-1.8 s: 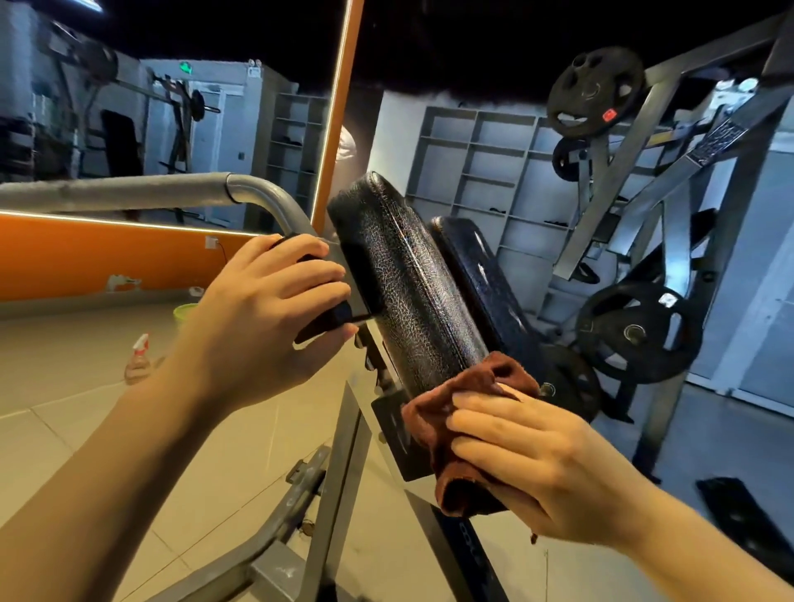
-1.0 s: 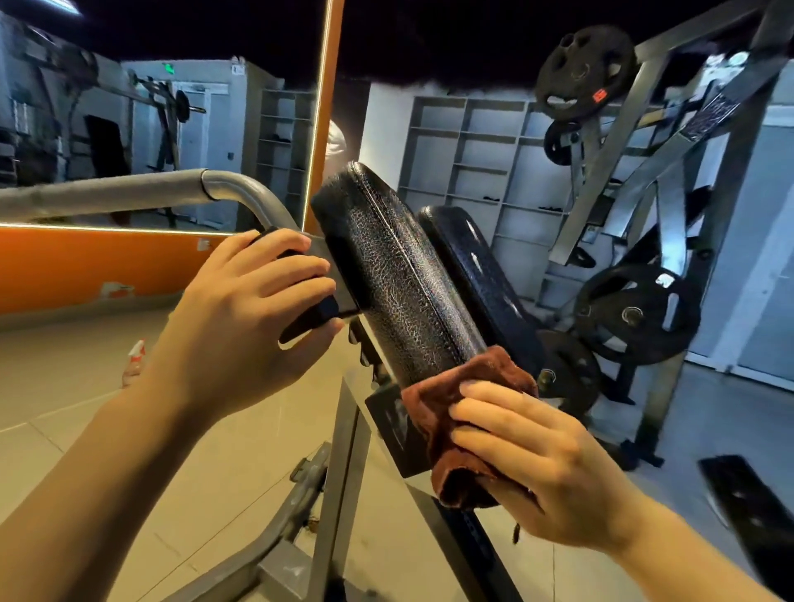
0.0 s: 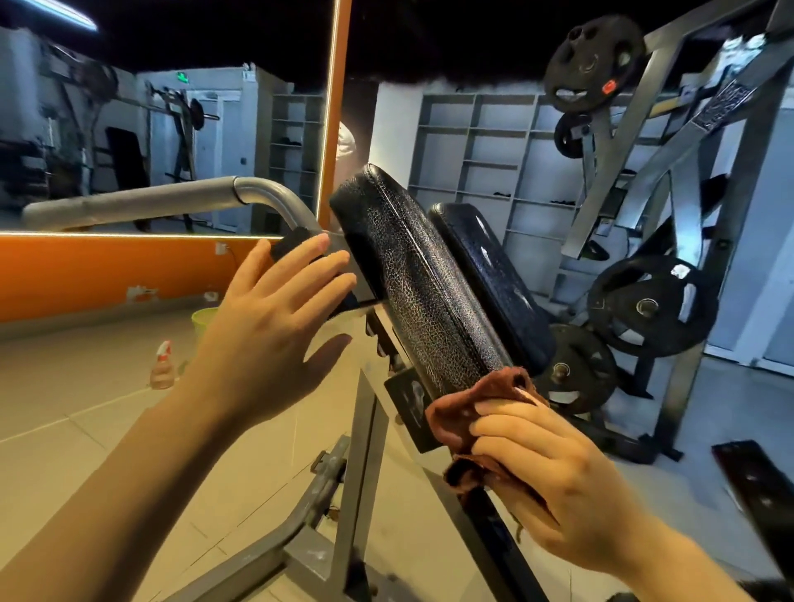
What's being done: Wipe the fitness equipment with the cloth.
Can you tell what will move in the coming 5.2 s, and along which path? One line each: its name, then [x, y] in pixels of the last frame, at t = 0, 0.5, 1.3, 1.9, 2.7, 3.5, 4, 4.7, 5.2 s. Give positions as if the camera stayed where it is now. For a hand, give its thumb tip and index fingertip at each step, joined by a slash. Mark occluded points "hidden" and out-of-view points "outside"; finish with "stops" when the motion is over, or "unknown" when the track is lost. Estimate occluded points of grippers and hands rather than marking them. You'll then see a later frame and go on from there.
reddish-brown cloth: [474, 420] [470, 443] [438, 403] [436, 402] [452, 435] [325, 330] [316, 330] [288, 282] [283, 285]
left hand: [352, 332]/[347, 285] [439, 500]/[435, 433] [309, 472]/[309, 409] [259, 339]/[289, 300] [239, 305]/[290, 288] [201, 308]/[283, 285] [195, 311]/[273, 273] [188, 311]/[277, 278] [186, 312]/[265, 275]
right hand: [481, 464]/[464, 443] [460, 484]/[448, 430] [406, 445]/[410, 393] [413, 450]/[412, 389] [446, 486]/[432, 435] [326, 357]/[319, 315] [316, 362]/[317, 316] [285, 303]/[295, 262] [284, 308]/[289, 270]

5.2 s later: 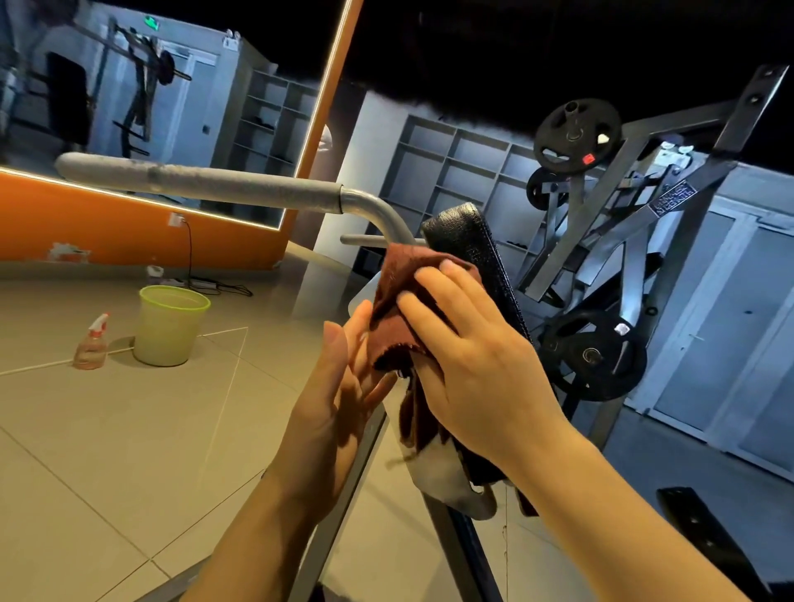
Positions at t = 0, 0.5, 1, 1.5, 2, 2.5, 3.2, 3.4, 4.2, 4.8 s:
reddish-brown cloth: [407, 310] [492, 340] [493, 548] outside outside outside outside outside outside outside
left hand: [347, 331]/[392, 298] [353, 336]/[371, 305] [500, 490]/[505, 481] [425, 520]/[438, 532] [303, 528]/[307, 527] [288, 528]/[293, 528] [444, 578]/outside [443, 564]/[472, 586] [425, 534]/[455, 549] [372, 532]/[372, 514]
right hand: [414, 335]/[407, 294] [514, 318]/[510, 268] [461, 525]/[472, 463] [464, 556]/[433, 521] [459, 545]/[437, 535] [463, 563]/[453, 557] [458, 590]/[443, 532] [466, 575]/[463, 566] outside outside

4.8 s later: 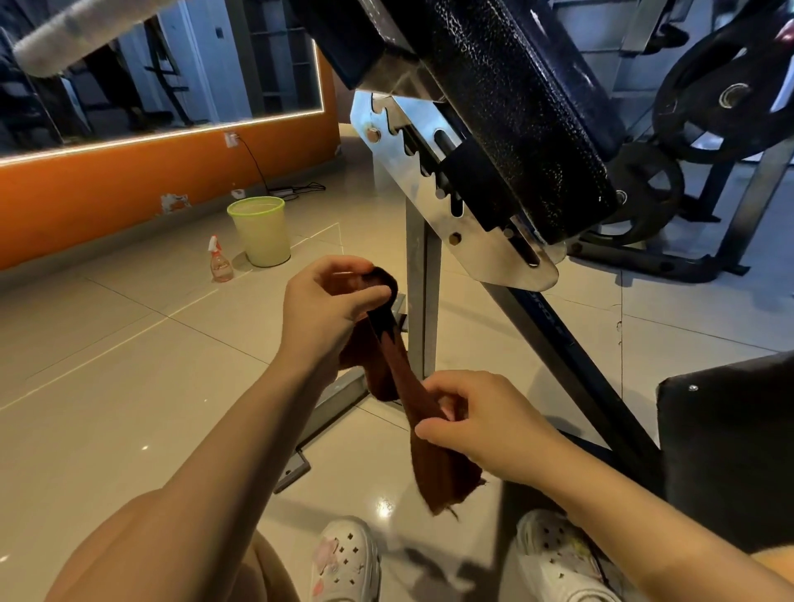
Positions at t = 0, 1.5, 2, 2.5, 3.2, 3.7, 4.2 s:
reddish-brown cloth: [407, 387] [574, 305] [670, 235] [634, 126] [578, 41] [543, 5] [592, 102]
left hand: [383, 288]/[373, 271] [490, 257]/[531, 256] [596, 222]/[572, 206] outside [454, 56]/outside [423, 52]/outside [422, 69]/outside
right hand: [409, 416]/[404, 406] [560, 224]/[542, 230] [678, 144]/[647, 155] [649, 31]/[634, 22] [568, 106]/[528, 39] [531, 18]/outside [601, 96]/[567, 135]

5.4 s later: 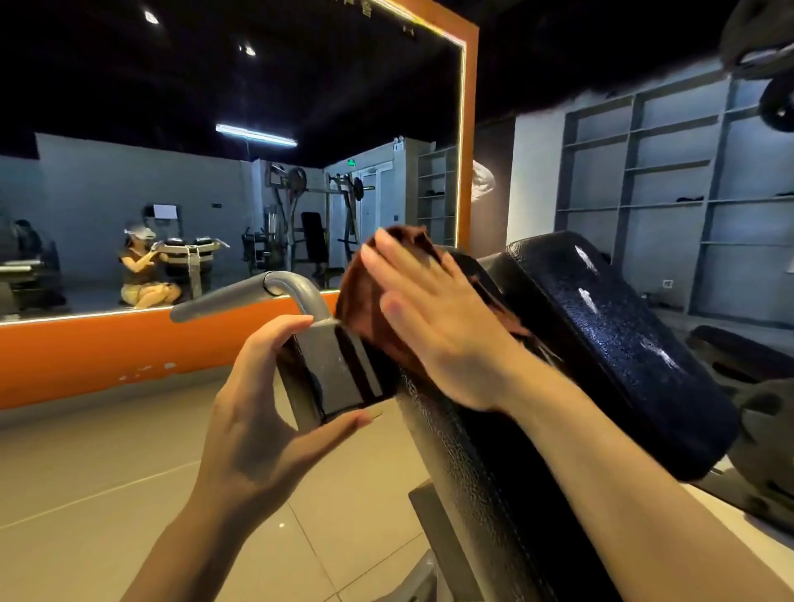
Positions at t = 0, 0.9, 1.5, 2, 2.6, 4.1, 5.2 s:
reddish-brown cloth: [391, 292] [390, 245] [389, 241] [391, 299] [448, 273] [454, 441] [384, 328]
left hand: [373, 417]/[315, 315] [373, 424]/[315, 322] [371, 424]/[316, 316] [371, 423]/[310, 319] [369, 427]/[310, 328] [363, 430]/[302, 332] [365, 420]/[313, 339]
right hand: [383, 289]/[363, 237] [402, 237]/[396, 207] [388, 234]/[386, 203] [385, 325]/[358, 273] [453, 269]/[459, 238] [425, 479]/[408, 393] [398, 344]/[388, 274]

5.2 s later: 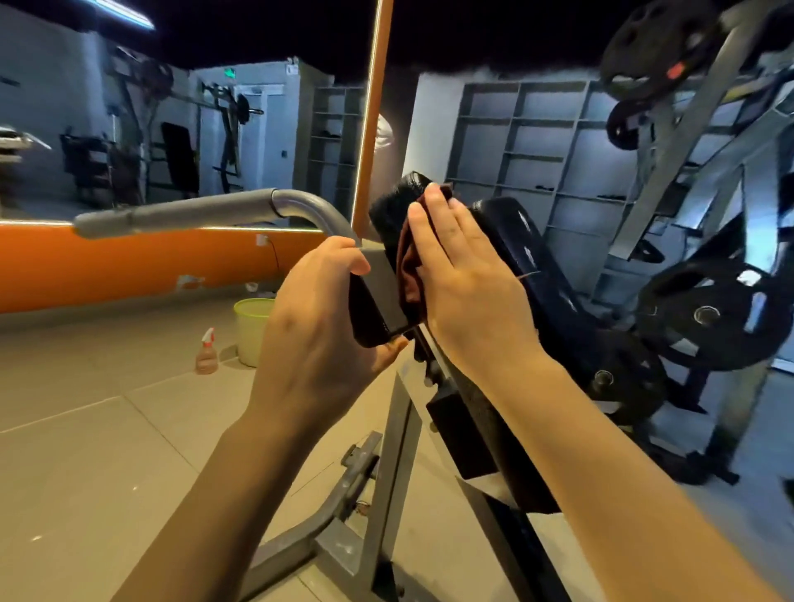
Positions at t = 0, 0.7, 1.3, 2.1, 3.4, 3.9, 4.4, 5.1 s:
reddish-brown cloth: [416, 261] [463, 378] [424, 271] [418, 287] [474, 385] [544, 517] [439, 397] [426, 342]
left hand: [408, 340]/[362, 263] [397, 349]/[353, 268] [409, 342]/[361, 263] [401, 344]/[354, 260] [394, 345]/[351, 264] [396, 410]/[369, 328] [399, 508]/[383, 440] [313, 342]/[323, 295]
right hand: [426, 276]/[427, 209] [468, 400]/[455, 345] [419, 317]/[404, 268] [421, 319]/[401, 287] [472, 417]/[444, 386] [545, 567]/[514, 514] [441, 428]/[440, 374] [433, 352]/[454, 294]

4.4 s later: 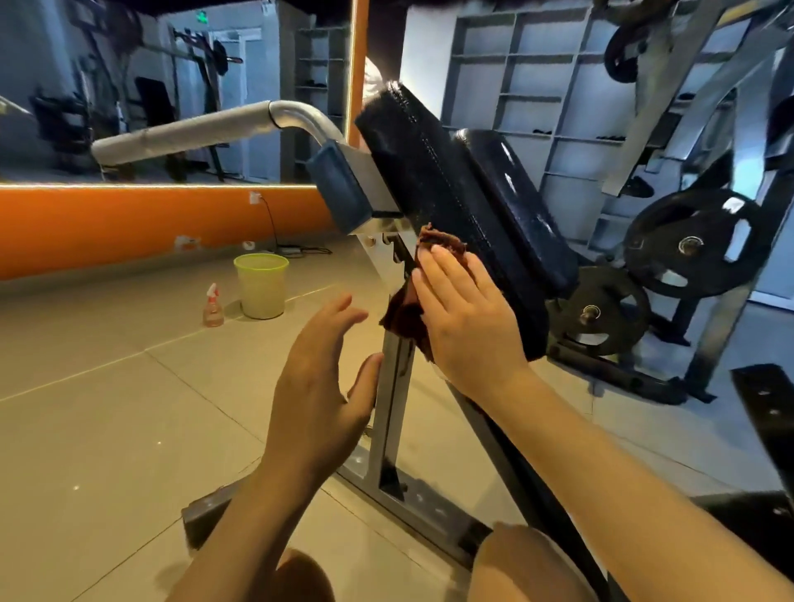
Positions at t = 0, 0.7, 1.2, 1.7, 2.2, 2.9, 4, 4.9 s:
reddish-brown cloth: [419, 288] [402, 226] [360, 202] [358, 215] [315, 155] [292, 398] [385, 385] [407, 322]
left hand: [385, 355]/[370, 308] [308, 223]/[314, 190] [278, 157]/[305, 144] [265, 153]/[303, 143] [251, 156]/[270, 120] [299, 314]/[309, 328] [372, 363]/[379, 357] [353, 272]/[359, 254]
right hand: [422, 313]/[419, 268] [408, 235]/[423, 183] [363, 207]/[366, 166] [347, 229]/[370, 178] [299, 147]/[320, 113] [323, 347]/[326, 330] [409, 359]/[401, 366] [396, 334]/[405, 322]

